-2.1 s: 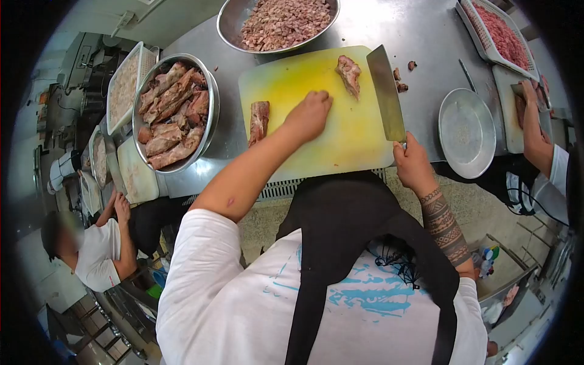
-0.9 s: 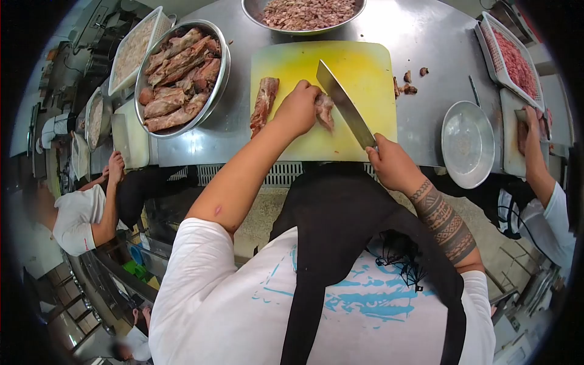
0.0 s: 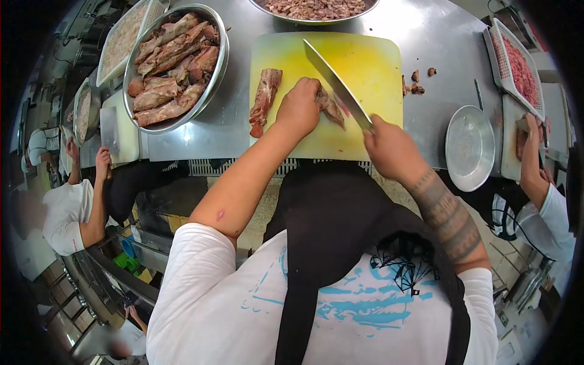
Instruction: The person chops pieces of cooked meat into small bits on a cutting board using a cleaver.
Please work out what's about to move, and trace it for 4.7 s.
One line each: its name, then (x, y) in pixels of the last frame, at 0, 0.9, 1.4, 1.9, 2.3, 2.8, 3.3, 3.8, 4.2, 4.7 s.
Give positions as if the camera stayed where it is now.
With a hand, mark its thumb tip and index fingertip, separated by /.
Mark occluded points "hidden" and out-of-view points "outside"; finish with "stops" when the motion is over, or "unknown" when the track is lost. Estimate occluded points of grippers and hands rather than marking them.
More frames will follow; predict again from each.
steel cleaver: (343, 91) (354, 120) (326, 97) (315, 91) (358, 96) (388, 109) (344, 116) (353, 103) (349, 102) (319, 70)
short tapered piece of cooked meat: (329, 106) (328, 106) (326, 99) (321, 98) (323, 95) (329, 104) (305, 117) (321, 90) stops
left hand: (319, 101)/(318, 88) (319, 102)/(314, 89) (317, 100)/(308, 89) (309, 96)/(302, 84) (309, 101)/(308, 62) (315, 115)/(322, 99) (296, 119)/(293, 109) (310, 83)/(301, 69) (309, 78)/(306, 72) (309, 80)/(307, 71)
right hand: (367, 133)/(374, 131) (383, 168)/(390, 166) (347, 140)/(352, 138) (338, 136)/(344, 134) (375, 150)/(378, 147) (395, 152)/(400, 150) (375, 154)/(382, 153) (376, 146)/(379, 135) (378, 144)/(382, 138) (351, 108)/(350, 92)

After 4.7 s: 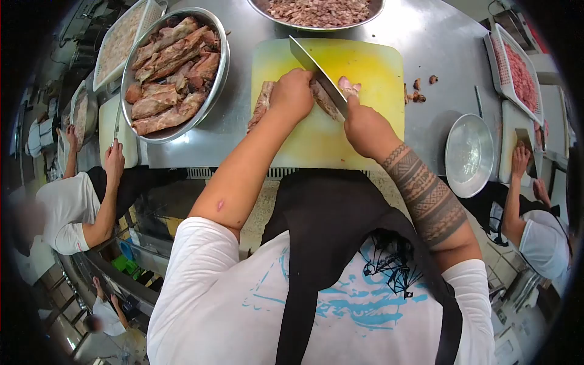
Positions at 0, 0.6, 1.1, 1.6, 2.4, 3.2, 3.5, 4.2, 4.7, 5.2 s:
steel cleaver: (323, 80) (321, 80) (324, 84) (341, 95) (342, 104) (348, 93) (377, 118) (395, 113) (387, 115) (356, 103)
short tapered piece of cooked meat: (325, 99) (323, 96) (324, 97) (324, 97) (329, 97) (330, 91) (346, 95) (348, 114) (339, 114) (340, 114)
left hand: (312, 89)/(310, 80) (312, 88)/(308, 82) (312, 89)/(307, 86) (305, 104)/(299, 95) (312, 93)/(313, 81) (317, 91)/(313, 76) (344, 86)/(342, 71) (357, 95)/(372, 85) (332, 113)/(346, 103) (339, 99)/(341, 88)
right hand: (354, 119)/(354, 103) (352, 116)/(353, 104) (346, 118)/(349, 107) (366, 137)/(370, 130) (366, 146)/(371, 140) (363, 145)/(368, 136) (385, 164)/(391, 159) (400, 156)/(405, 155) (398, 159)/(403, 156) (371, 149)/(376, 144)

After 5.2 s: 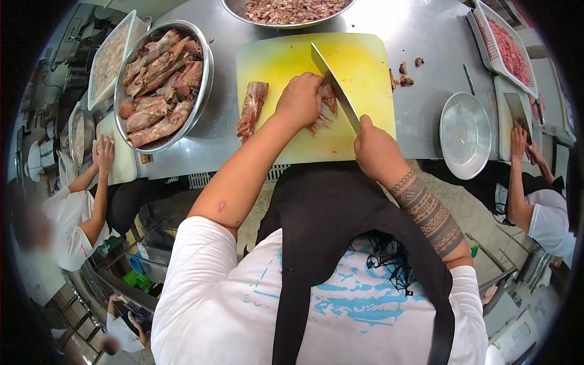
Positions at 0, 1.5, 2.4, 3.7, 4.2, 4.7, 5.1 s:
steel cleaver: (339, 93) (325, 82) (367, 99) (361, 97) (346, 85) (337, 82) (353, 95)
short tapered piece of cooked meat: (325, 106) (323, 108) (320, 110) (326, 90) stops
left hand: (323, 91)/(324, 79) (312, 95)/(312, 92) (312, 131)/(331, 91) (329, 89)/(318, 76) (326, 95)/(322, 84) (330, 96)/(316, 79) (331, 107)/(316, 79)
right hand: (360, 137)/(365, 131) (346, 123)/(352, 116) (386, 142)/(391, 136) (387, 136)/(391, 130) (376, 126)/(380, 121) (362, 122)/(366, 116) (375, 147)/(377, 135)

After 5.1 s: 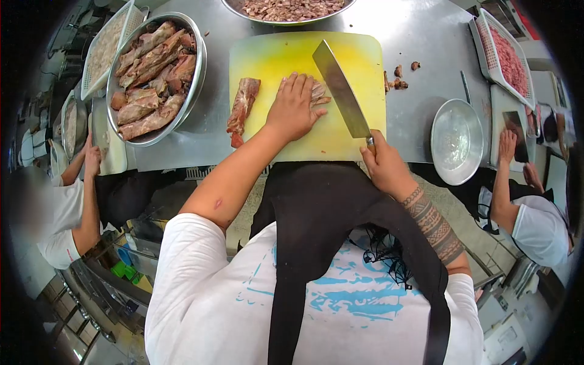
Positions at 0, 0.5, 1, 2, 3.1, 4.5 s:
steel cleaver: (345, 96) (329, 93) (304, 68) (321, 94) (314, 89) (292, 73)
left hand: (323, 107)/(309, 77) (316, 94)/(304, 74) (310, 97)/(304, 85) (317, 109)/(298, 80) (298, 107)/(297, 86) (297, 105)/(294, 84)
right hand: (364, 150)/(367, 137) (354, 140)/(360, 136) (331, 111)/(338, 107) (347, 139)/(355, 137) (343, 137)/(351, 135) (319, 113)/(326, 107)

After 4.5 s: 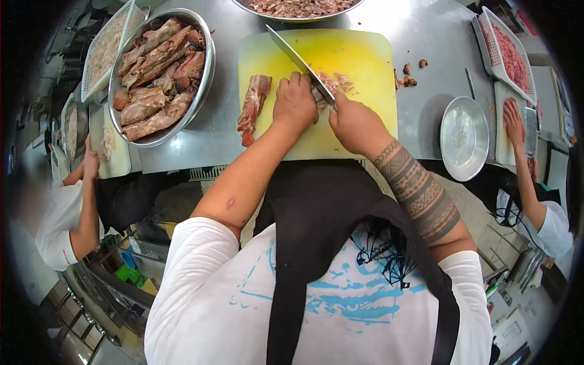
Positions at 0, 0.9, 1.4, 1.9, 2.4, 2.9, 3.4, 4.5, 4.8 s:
steel cleaver: (307, 70) (304, 71) (310, 88) (311, 92) (299, 84) (301, 87) (302, 91) (288, 87) (294, 91)
left hand: (309, 103)/(306, 82) (304, 95)/(303, 86) (304, 95)/(299, 86) (299, 96)/(298, 88) (300, 98)/(296, 90) (299, 99)/(295, 91) (293, 101)/(292, 93) (290, 102)/(290, 94) (290, 108)/(290, 99)
right hand: (334, 111)/(341, 105) (330, 110)/(337, 108) (335, 131)/(344, 124) (340, 135)/(349, 130) (327, 131)/(333, 127) (330, 131)/(337, 125) (331, 133)/(338, 127) (315, 126)/(319, 120) (318, 136)/(326, 134)

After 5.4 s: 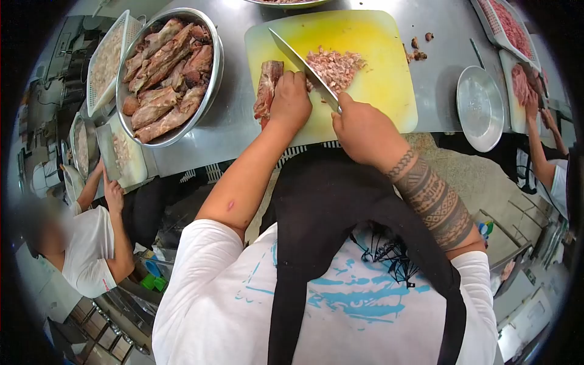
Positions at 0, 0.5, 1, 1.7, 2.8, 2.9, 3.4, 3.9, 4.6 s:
steel cleaver: (311, 75) (295, 59) (297, 66) (376, 64) (338, 72) (338, 55) (406, 68) (403, 68) (391, 64)
short tapered piece of cooked meat: (334, 70) (333, 67) (332, 68) (332, 72) (333, 63) (331, 42) outside hidden hidden
left hand: (301, 90)/(302, 81) (301, 90)/(301, 82) (296, 91)/(296, 84) (320, 76)/(311, 64) (351, 73)/(330, 50) (352, 51)/(330, 27) outside (310, 87)/(310, 81) (279, 92)/(259, 70)
right hand: (337, 116)/(344, 111) (319, 99)/(329, 96) (320, 109)/(331, 105) (400, 118)/(402, 109) (356, 117)/(360, 112) (358, 99)/(359, 95) (424, 109)/(420, 102) (417, 104)/(422, 102) (413, 106)/(416, 97)

